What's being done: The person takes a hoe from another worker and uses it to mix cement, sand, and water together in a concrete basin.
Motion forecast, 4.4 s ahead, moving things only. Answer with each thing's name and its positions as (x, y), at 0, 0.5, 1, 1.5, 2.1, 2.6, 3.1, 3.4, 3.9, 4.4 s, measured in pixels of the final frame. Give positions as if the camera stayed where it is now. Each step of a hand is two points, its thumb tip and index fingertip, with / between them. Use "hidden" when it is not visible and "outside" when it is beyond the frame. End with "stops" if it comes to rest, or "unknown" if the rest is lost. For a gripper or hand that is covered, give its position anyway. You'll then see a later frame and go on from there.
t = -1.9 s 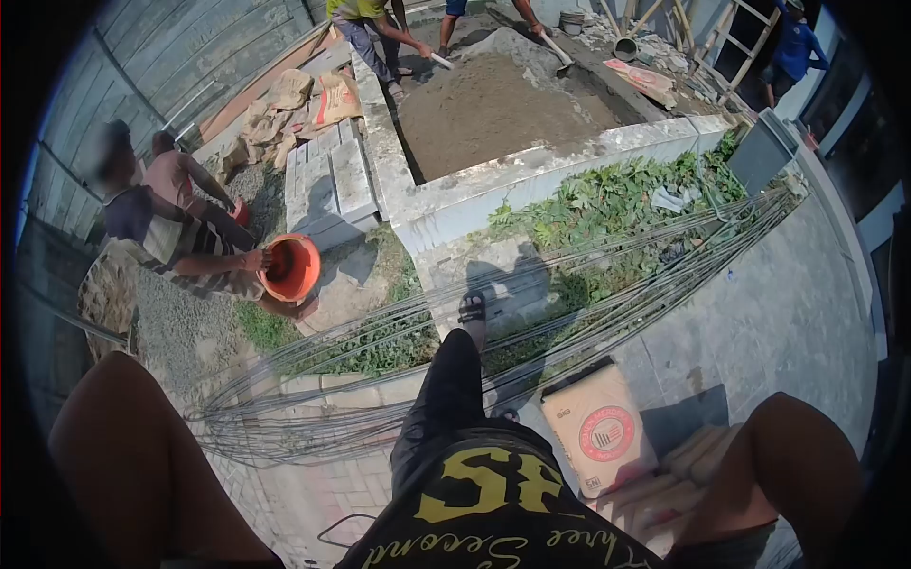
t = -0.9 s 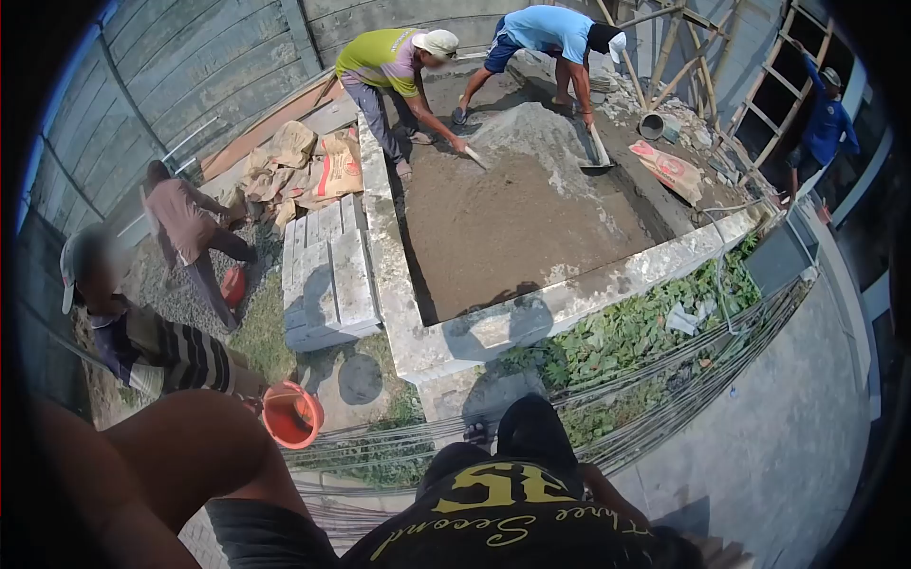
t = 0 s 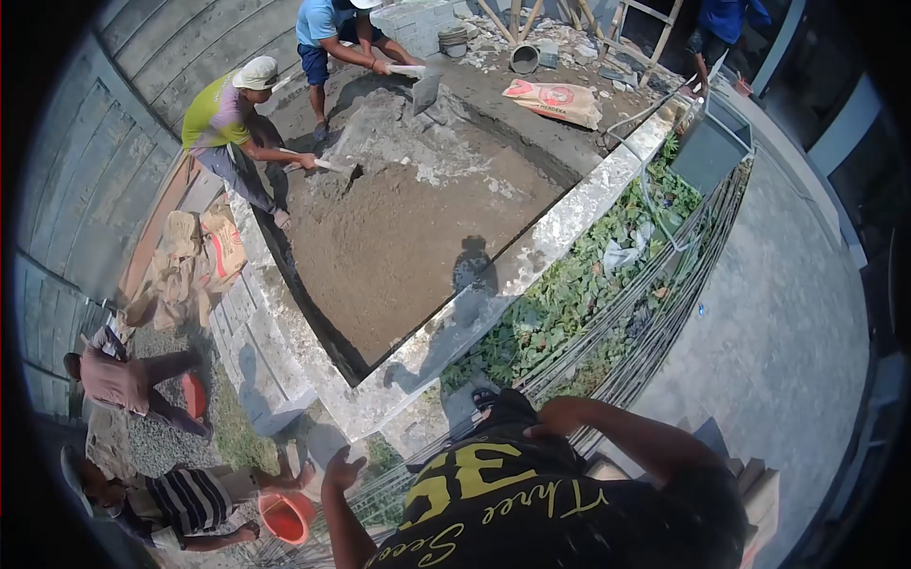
left hand: (364, 460)/(345, 446) (413, 456)/(413, 454) (400, 405)/(400, 402) (457, 370)/(455, 372) (657, 359)/(648, 354) (485, 432)/(476, 435) (395, 399)/(389, 403) (397, 418)/(394, 422) (458, 525)/(456, 524) (488, 523)/(491, 521)
right hand: (528, 433)/(542, 431) (539, 409)/(543, 419) (571, 458)/(580, 452) (602, 496)/(615, 487) (689, 477)/(690, 486) (675, 345)/(682, 331) (559, 349)/(569, 335) (576, 343)/(593, 339) (464, 311)/(468, 301) (503, 367)/(511, 353)

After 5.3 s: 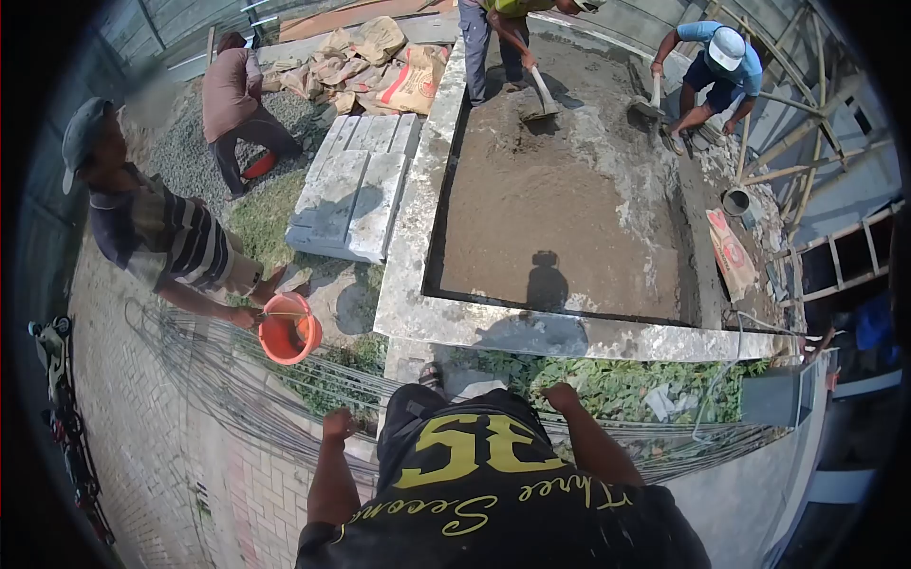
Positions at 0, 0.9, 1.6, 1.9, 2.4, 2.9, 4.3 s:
left hand: (346, 410)/(348, 407) (349, 391)/(351, 394) (348, 375)/(349, 375) (350, 385)/(352, 385) (354, 391)/(354, 387) (347, 400)/(348, 393) (351, 393)/(352, 389)
right hand: (538, 392)/(548, 399) (529, 417)/(537, 427) (530, 429)/(538, 439) (523, 423)/(527, 433) (526, 415)/(534, 423) (530, 401)/(531, 403) (521, 405)/(532, 415)

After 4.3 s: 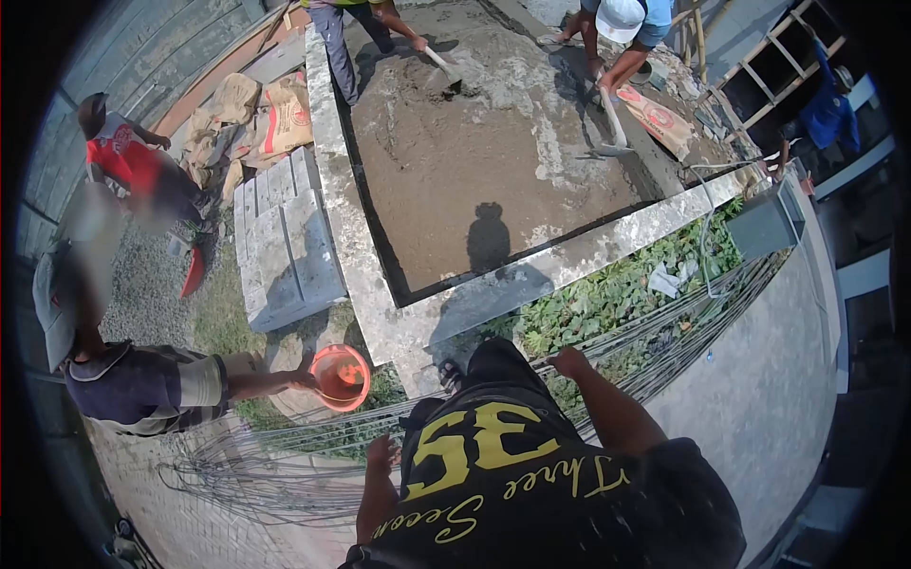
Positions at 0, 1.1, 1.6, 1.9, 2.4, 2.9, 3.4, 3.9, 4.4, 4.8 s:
hoe with pale wooden handle: hidden (201, 143) (201, 143) (201, 143) (201, 143) (201, 143) (201, 143) (201, 143) (201, 143) (209, 185)
left hand: (389, 436)/(388, 432) (394, 437)/(396, 437) (389, 435)/(390, 435) (377, 442)/(380, 441) (299, 347)/(300, 344) (210, 161)/(192, 170) (201, 104)/(185, 124) (207, 112)/(196, 125) (186, 94)/(185, 85) (174, 108)/(175, 108)
right hand: (545, 359)/(560, 362) (548, 367)/(561, 366) (538, 364)/(553, 364) (484, 364)/(506, 356) (407, 337)/(408, 276) (329, 250)/(327, 208) (438, 173)/(450, 183) (412, 61)/(421, 69) (360, 30)/(372, 32) (351, 25)/(368, 30)

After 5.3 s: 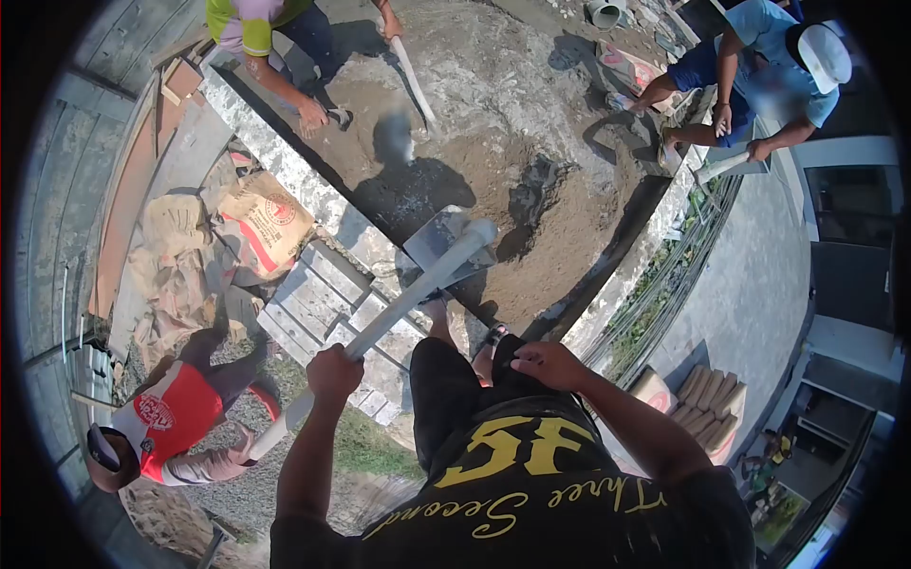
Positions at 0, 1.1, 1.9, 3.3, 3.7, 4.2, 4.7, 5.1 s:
hoe with pale wooden handle: (403, 304) (538, 308) (546, 230) (506, 253) (502, 249) (511, 193) (464, 236) (506, 171)
left hand: (360, 359)/(343, 360) (408, 398)/(393, 384) (478, 277)/(471, 275) (427, 303)/(423, 301) (446, 262)/(439, 256) (453, 247)/(447, 244) (426, 303)/(418, 301) (471, 233)/(467, 232)
right hand: (515, 365)/(519, 356) (562, 276)/(563, 281) (540, 222)/(549, 229) (487, 242)/(494, 247) (499, 243)/(497, 244) (503, 180)/(510, 185) (450, 239)/(459, 244) (496, 169)/(504, 172)

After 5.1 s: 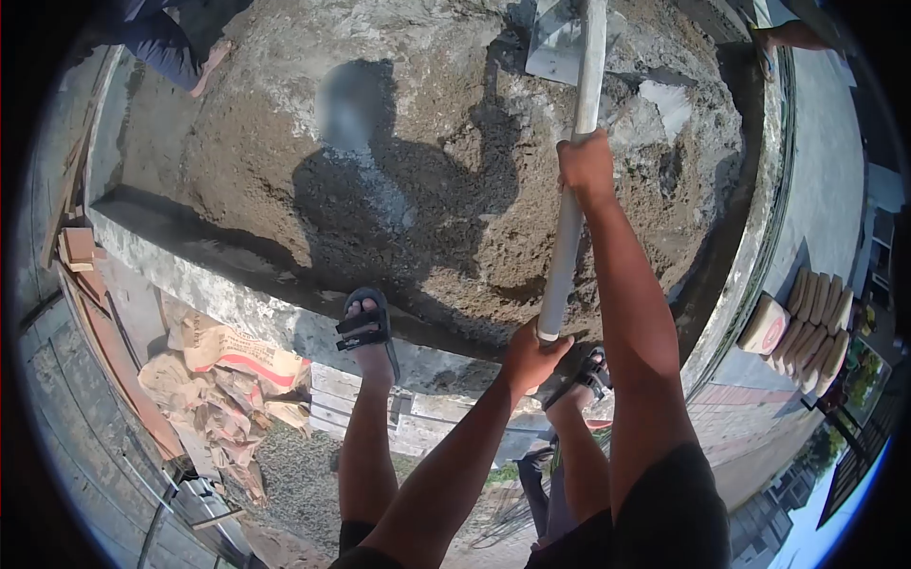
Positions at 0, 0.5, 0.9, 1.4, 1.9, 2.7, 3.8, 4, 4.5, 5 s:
hoe with pale wooden handle: (582, 142) (554, 299) (480, 235) (543, 217) (542, 283) (588, 265) (671, 355) (751, 325) (623, 337) (654, 245)
left hand: (564, 341)/(553, 339) (532, 507)/(521, 492) (510, 417)/(486, 415) (503, 454)/(493, 433) (518, 476)/(509, 458) (554, 433)/(544, 428) (533, 506)/(525, 487) (641, 399)/(637, 375) (519, 504)/(509, 485) (590, 364)/(581, 346)
right hand: (561, 151)/(579, 147) (528, 343)/(552, 330) (474, 234)/(490, 231) (501, 242)/(517, 223) (521, 302)/(538, 297) (566, 272)/(580, 268) (664, 371)/(675, 360) (752, 308)/(750, 311) (605, 352)/(608, 348) (634, 236)/(631, 244)

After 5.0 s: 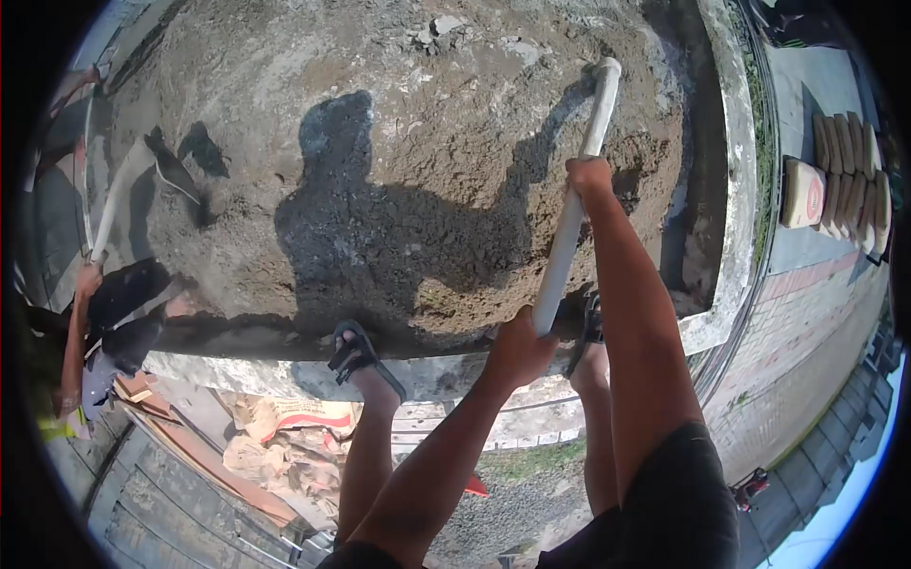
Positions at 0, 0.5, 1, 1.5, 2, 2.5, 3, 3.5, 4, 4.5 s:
hoe with pale wooden handle: (587, 162) (627, 284) (529, 309) (645, 303) hidden hidden outside (665, 141) (597, 186) (477, 175)
left hand: (547, 336)/(534, 317) (534, 511)/(520, 489) (564, 506)/(544, 499) (670, 496)/(652, 487) (698, 520)/(685, 504) (823, 372)/(801, 361) (716, 249)/(676, 254) (803, 255)/(791, 260) (760, 214)/(751, 225) (701, 236)/(686, 240)
right hand: (570, 161)/(573, 171) (588, 325)/(613, 289) (505, 329)/(515, 321) (629, 395)/(650, 352) unknown

